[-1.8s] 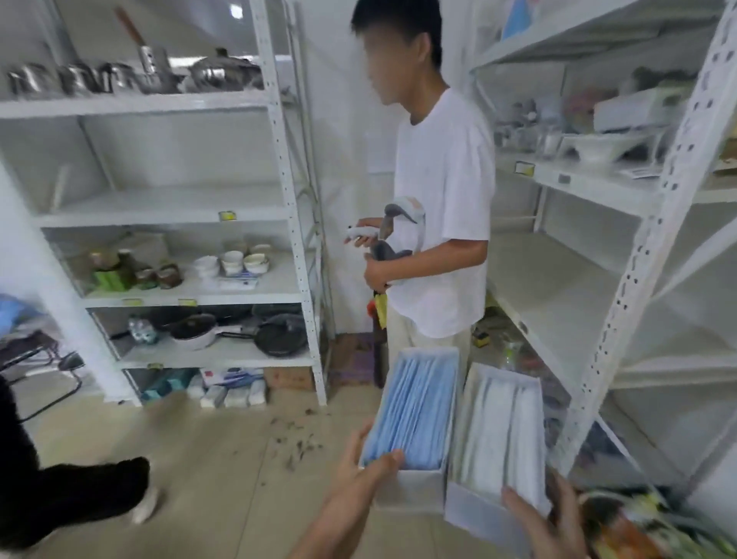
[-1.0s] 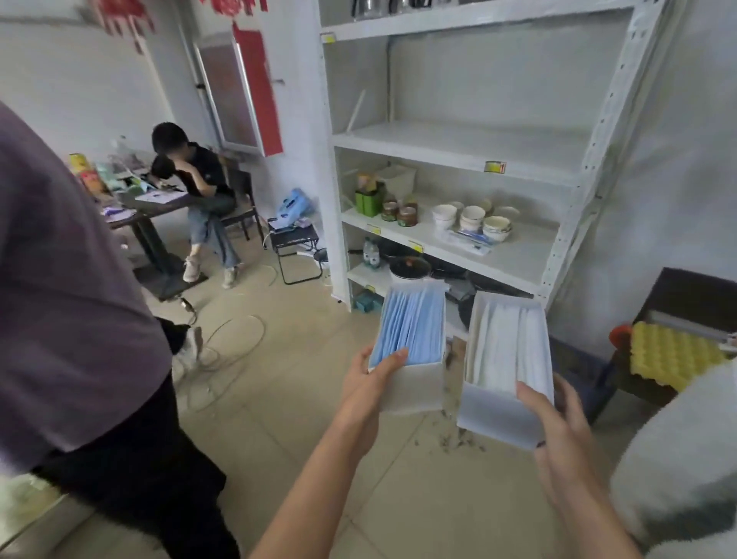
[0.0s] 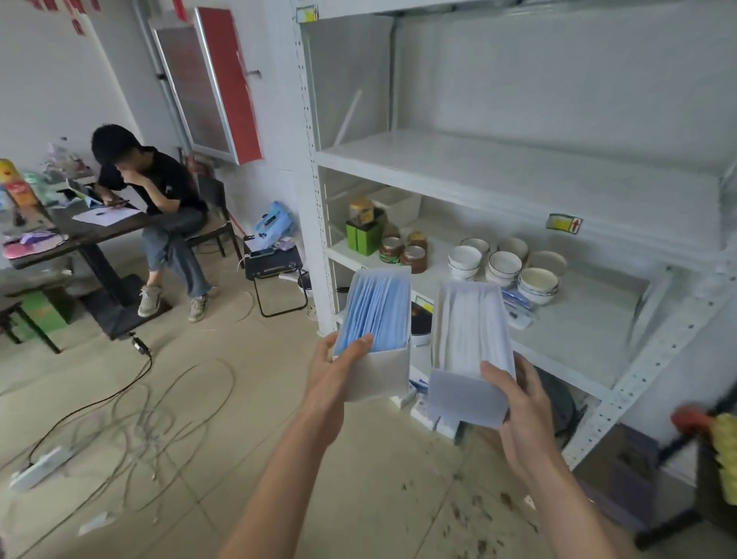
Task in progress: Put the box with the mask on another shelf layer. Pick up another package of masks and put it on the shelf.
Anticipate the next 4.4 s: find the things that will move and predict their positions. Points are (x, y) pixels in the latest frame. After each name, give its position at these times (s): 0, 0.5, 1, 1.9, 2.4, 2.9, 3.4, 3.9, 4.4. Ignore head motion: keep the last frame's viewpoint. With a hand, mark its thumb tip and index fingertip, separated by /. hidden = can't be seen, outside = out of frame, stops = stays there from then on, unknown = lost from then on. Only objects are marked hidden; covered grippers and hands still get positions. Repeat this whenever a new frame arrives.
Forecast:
box of blue masks: (375, 326) (366, 228) (323, 159) (353, 123) (344, 111) hidden hidden hidden hidden
box of white masks: (470, 348) (426, 224) (371, 151) (374, 121) (371, 122) hidden hidden hidden hidden
left hand: (371, 338)/(352, 332) (362, 231)/(349, 237) (317, 162)/(312, 169) (343, 113)/(344, 126) (336, 109)/(335, 107) (439, 185)/(456, 183) (461, 382)/(499, 401) outside unknown
right hand: (487, 370)/(508, 348) (436, 233)/(447, 222) (379, 156)/(383, 152) (366, 126)/(386, 125) (366, 133)/(393, 127) (443, 211)/(460, 220) (388, 434)/(394, 487) outside unknown

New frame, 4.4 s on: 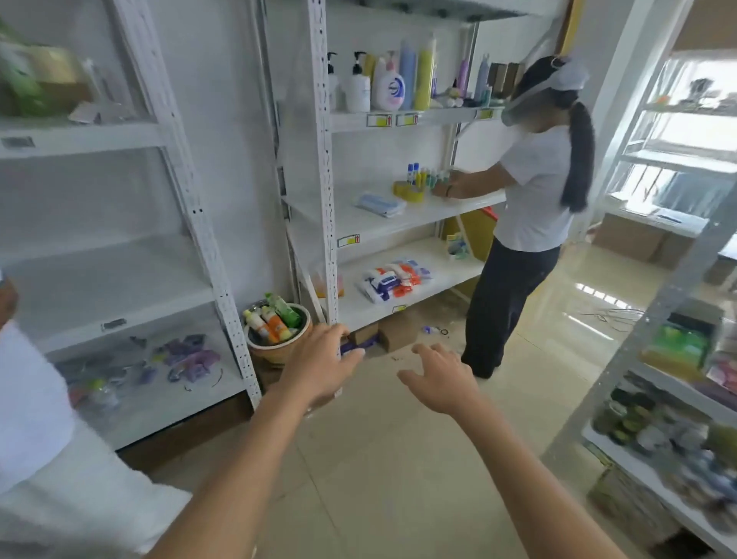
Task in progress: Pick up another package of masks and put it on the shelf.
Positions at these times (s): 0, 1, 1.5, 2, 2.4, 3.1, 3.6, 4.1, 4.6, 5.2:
clear pack of blue masks: (381, 204) (381, 204) (381, 204) (376, 203) (387, 199) (465, 203) (539, 274) (521, 468) outside hidden
white mask pack with blue stripe: hidden hidden hidden hidden (374, 201) (430, 202) (519, 252) (584, 423) outside hidden
left hand: (361, 347)/(348, 331) (375, 219)/(367, 213) (367, 202)/(361, 202) (372, 205)/(366, 208) (387, 204)/(383, 207) (429, 203)/(429, 206) (498, 251)/(508, 261) (545, 409)/(564, 417) outside unknown
right hand: (401, 371)/(414, 354) (396, 233)/(398, 235) (385, 199)/(392, 200) (384, 205)/(394, 206) (389, 201)/(395, 208) (451, 208)/(465, 217) (514, 279)/(535, 294) (490, 446)/(497, 483) outside unknown

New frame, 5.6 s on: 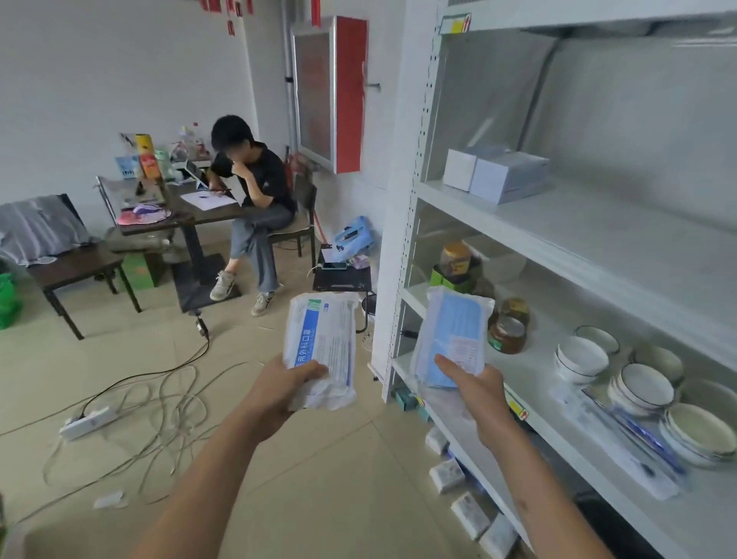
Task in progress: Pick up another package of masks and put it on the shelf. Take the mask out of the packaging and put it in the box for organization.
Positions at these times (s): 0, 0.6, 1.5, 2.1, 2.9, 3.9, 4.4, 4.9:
clear pack of blue masks: (454, 340) (496, 223) hidden hidden hidden hidden hidden hidden
white mask pack with blue stripe: (321, 349) (405, 225) (526, 167) (534, 193) (516, 157) stops
left hand: (325, 372)/(327, 358) (403, 247)/(403, 244) (531, 182)/(538, 178) (492, 147)/(501, 139) (509, 149)/(516, 157) (508, 171)/(514, 165) (513, 142)/(527, 141) (513, 162)/(518, 169)
right hand: (436, 360)/(448, 358) (479, 231)/(488, 235) (555, 167)/(547, 188) (542, 190)/(575, 199) (521, 161)/(516, 166) (521, 164)/(514, 190) (522, 169)/(515, 195) (520, 167)/(506, 183)

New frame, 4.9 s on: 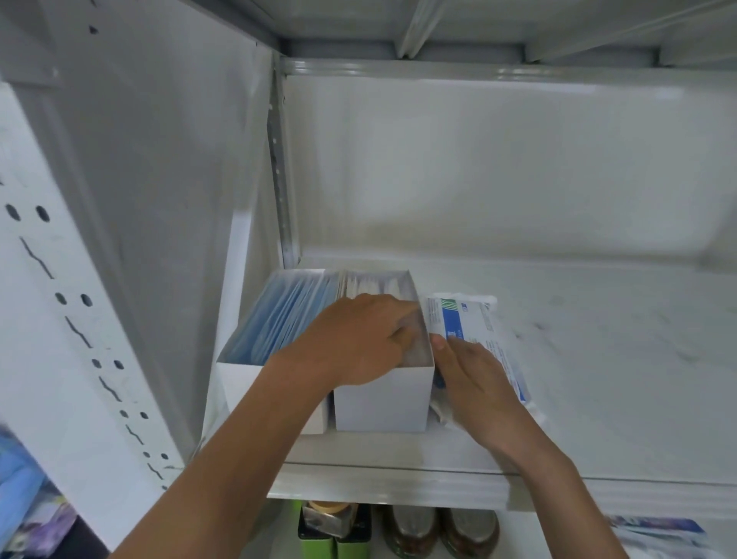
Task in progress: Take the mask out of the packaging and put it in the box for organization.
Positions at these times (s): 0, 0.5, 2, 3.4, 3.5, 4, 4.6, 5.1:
left hand: (411, 327)/(410, 325) (433, 326)/(400, 329) (323, 330)/(313, 316) (330, 325)/(314, 317) (326, 327)/(315, 318) (328, 312)/(321, 299) (326, 316)/(312, 300) (318, 329)/(320, 304)
right hand: (440, 336)/(430, 377) (445, 339)/(426, 363) (416, 322)/(410, 301) (350, 334)/(373, 314) (347, 334)/(369, 325) (372, 316)/(380, 267) (340, 320)/(360, 304) (339, 327)/(360, 295)

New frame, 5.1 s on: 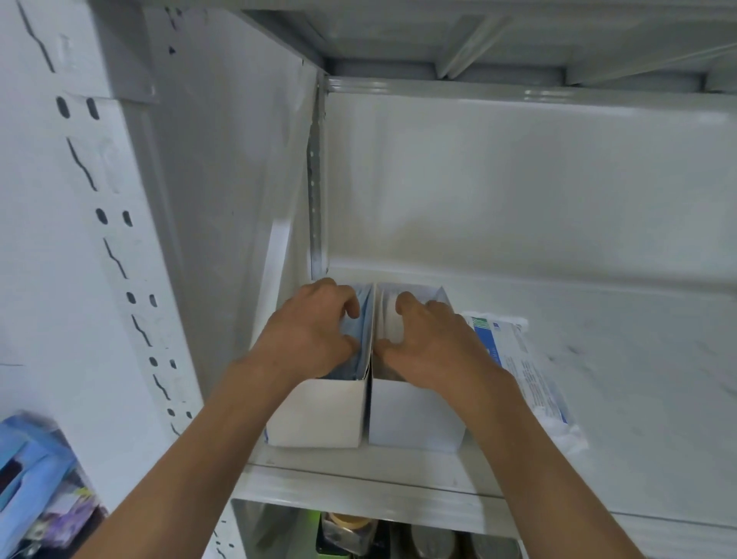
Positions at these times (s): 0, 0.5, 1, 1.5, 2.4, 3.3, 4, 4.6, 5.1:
left hand: (353, 340)/(357, 316) (341, 319)/(344, 297) (309, 323)/(320, 313) (325, 323)/(352, 315) (401, 336)/(399, 355) (398, 348)/(406, 349) (391, 348)/(412, 337) (396, 345)/(406, 348) (381, 339)/(400, 349)
right hand: (375, 340)/(395, 309) (403, 329)/(411, 308) (346, 340)/(358, 353) (352, 331)/(336, 335) (435, 328)/(447, 329) (446, 334)/(432, 288) (423, 349)/(422, 330) (414, 357)/(427, 369) (418, 344)/(440, 376)

